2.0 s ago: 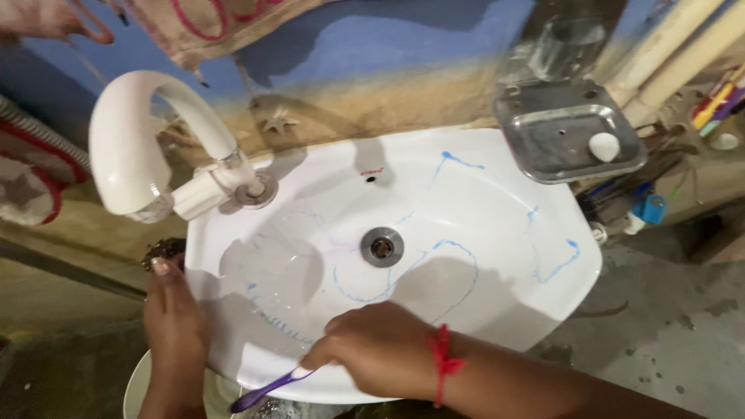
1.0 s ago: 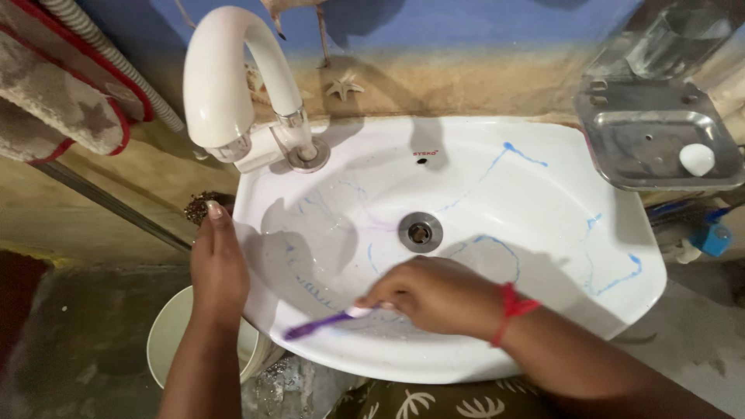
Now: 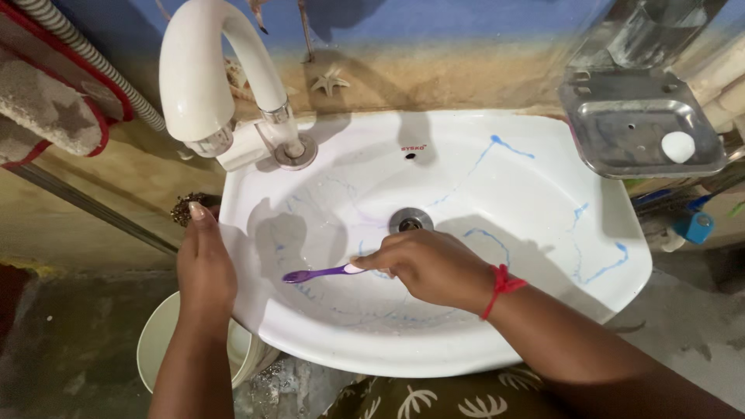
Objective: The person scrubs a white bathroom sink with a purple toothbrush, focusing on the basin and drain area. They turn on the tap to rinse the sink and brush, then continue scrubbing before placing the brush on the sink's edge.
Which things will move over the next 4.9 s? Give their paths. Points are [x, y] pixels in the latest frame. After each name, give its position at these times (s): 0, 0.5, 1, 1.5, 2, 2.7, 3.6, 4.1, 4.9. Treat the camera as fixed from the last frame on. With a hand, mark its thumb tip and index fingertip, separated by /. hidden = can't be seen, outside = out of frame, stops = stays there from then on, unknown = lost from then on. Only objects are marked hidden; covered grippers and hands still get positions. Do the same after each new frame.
purple toothbrush: [329, 271] [341, 324] [390, 319] [413, 288] [420, 299] [420, 253] [338, 276] [331, 273] [319, 228]
left hand: [196, 208]/[222, 212] [192, 204]/[213, 209] [196, 200]/[208, 205] [195, 201]/[205, 204] [206, 205]/[222, 214] [226, 206]/[208, 204] [223, 202]/[216, 197] [211, 202]/[219, 201] [201, 204]/[219, 208]
right hand: [398, 264]/[359, 266] [390, 301]/[360, 306] [420, 297]/[389, 305] [459, 293]/[423, 289] [471, 306]/[445, 297] [462, 256]/[428, 250] [390, 276]/[361, 280] [366, 255]/[345, 262] [359, 217]/[339, 218]

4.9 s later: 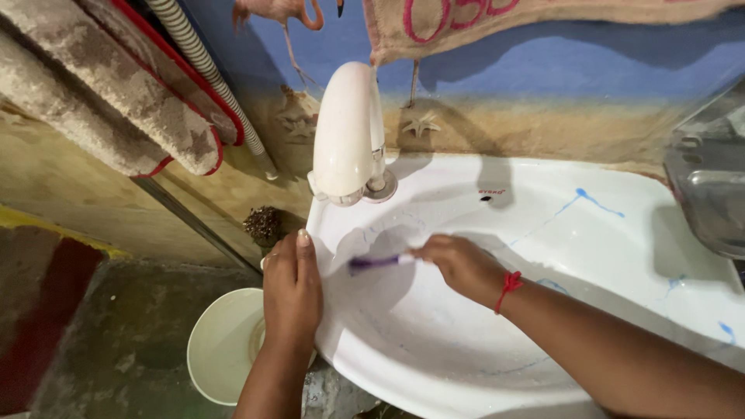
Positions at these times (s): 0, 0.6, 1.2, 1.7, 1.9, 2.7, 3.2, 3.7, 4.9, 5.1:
purple toothbrush: [389, 261] [401, 278] [418, 313] [406, 295] [445, 326] [401, 235] [394, 239] [406, 225] [450, 220] [443, 206]
left hand: [300, 235]/[307, 236] [306, 235]/[307, 232] [293, 239]/[310, 235] [299, 243]/[307, 235] [298, 240]/[307, 233] [304, 241]/[305, 240] [303, 242]/[302, 238] [303, 242]/[303, 241] [317, 241]/[303, 239] [316, 241]/[303, 238]
right hand: [429, 255]/[410, 254] [437, 278]/[424, 278] [442, 305]/[433, 305] [446, 293]/[433, 295] [467, 321]/[451, 322] [451, 228]/[446, 226] [435, 237]/[434, 233] [440, 227]/[438, 225] [486, 208]/[478, 213] [489, 199]/[485, 201]

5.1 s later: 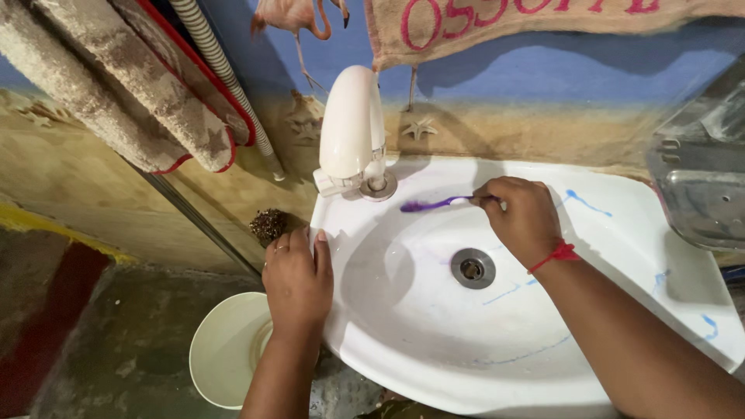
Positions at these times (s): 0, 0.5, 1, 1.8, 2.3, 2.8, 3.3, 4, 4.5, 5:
purple toothbrush: [442, 204] [437, 193] [415, 221] [459, 189] [541, 195] [589, 196] [537, 209] [538, 206] [440, 206] [592, 230]
white curved tap spout: [350, 121] [350, 121] [350, 121] [350, 121] [350, 121] [350, 121] [375, 127] [389, 121] stops
left hand: [321, 234]/[308, 232] [320, 234]/[308, 232] [316, 233]/[308, 232] [330, 243]/[303, 220] [370, 213]/[350, 177] [356, 194]/[348, 179] [345, 201]/[324, 160] [457, 245]/[441, 187] [439, 216]/[427, 175] [410, 220]/[424, 175]
right hand: [486, 197]/[482, 199] [464, 207]/[464, 203] [447, 229]/[445, 224] [486, 207]/[488, 209] [575, 218]/[576, 222] [614, 284]/[606, 217] [552, 277]/[556, 234] [538, 272]/[541, 222] [463, 253]/[453, 227] [582, 304]/[595, 255]

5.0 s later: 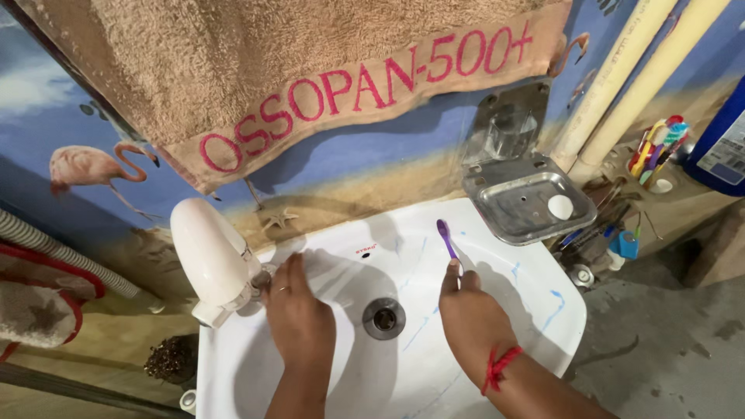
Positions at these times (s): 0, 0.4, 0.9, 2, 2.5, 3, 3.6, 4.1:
purple toothbrush: [449, 246] [500, 248] [487, 230] [351, 297] [364, 267] [361, 251] [383, 269] [382, 249]
left hand: [301, 299]/[297, 254] [349, 304]/[346, 258] [335, 299]/[338, 258] [266, 328]/[279, 317] [285, 321]/[297, 316] [289, 319]/[302, 316] stops
right hand: [466, 309]/[460, 264] [503, 293]/[505, 255] [489, 271]/[488, 236] [388, 277]/[374, 279] [400, 258]/[392, 259] [402, 243]/[396, 243] [418, 251]/[408, 256] [421, 241]/[412, 247]

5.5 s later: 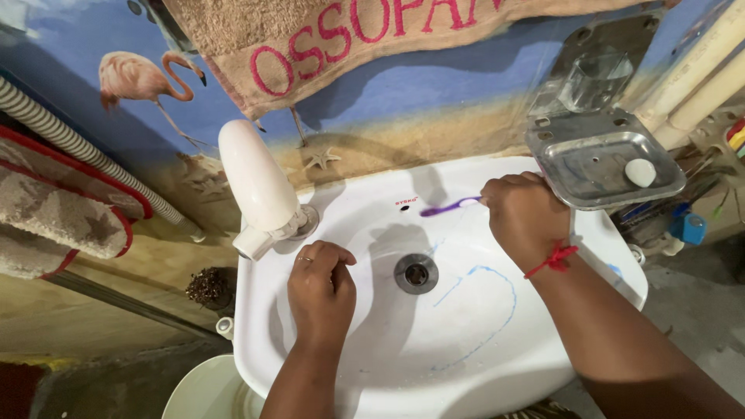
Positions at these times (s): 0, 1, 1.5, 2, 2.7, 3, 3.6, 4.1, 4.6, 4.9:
purple toothbrush: [454, 206] [498, 207] [499, 204] [502, 196] [468, 193] [458, 199] [461, 253] [427, 299] [419, 279] [435, 264]
right hand: [498, 201]/[488, 202] [535, 226]/[534, 228] [537, 226]/[533, 229] [542, 217]/[539, 217] [521, 218]/[503, 209] [515, 221]/[495, 213] [496, 260]/[490, 263] [474, 290]/[461, 292] [459, 286]/[445, 288] [467, 278]/[456, 279]

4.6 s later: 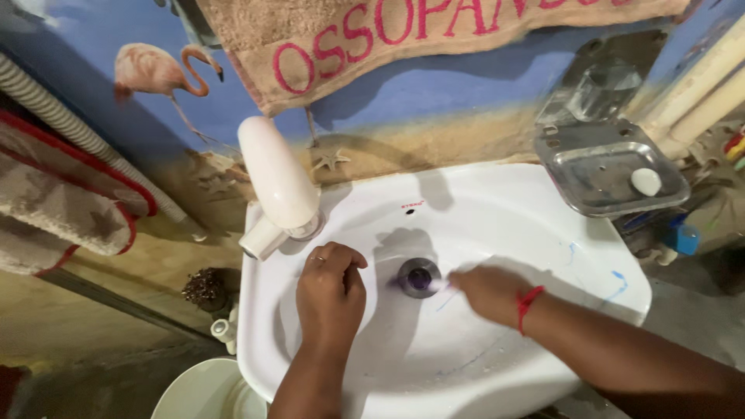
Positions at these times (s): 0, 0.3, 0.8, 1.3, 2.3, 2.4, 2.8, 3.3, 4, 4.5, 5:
purple toothbrush: [424, 283] [441, 268] [439, 277] [453, 279] [462, 319] [473, 317] [445, 287] [451, 277] [443, 348] [460, 318] [498, 350]
left hand: [344, 269]/[357, 266] [343, 271]/[356, 269] [347, 271]/[359, 270] [347, 273]/[359, 274] [349, 272]/[360, 272] [350, 270]/[361, 270] [347, 272]/[357, 273] [350, 271]/[360, 272] [326, 262]/[333, 252] [329, 259]/[337, 253] [329, 261]/[337, 257]
right hand: [464, 291]/[450, 293] [473, 283]/[461, 284] [481, 280]/[472, 280] [486, 283]/[479, 286] [528, 321]/[486, 314] [529, 324]/[490, 319] [495, 295]/[468, 287] [493, 298]/[466, 287] [500, 332]/[475, 333] [507, 330]/[486, 325] [561, 346]/[533, 343]

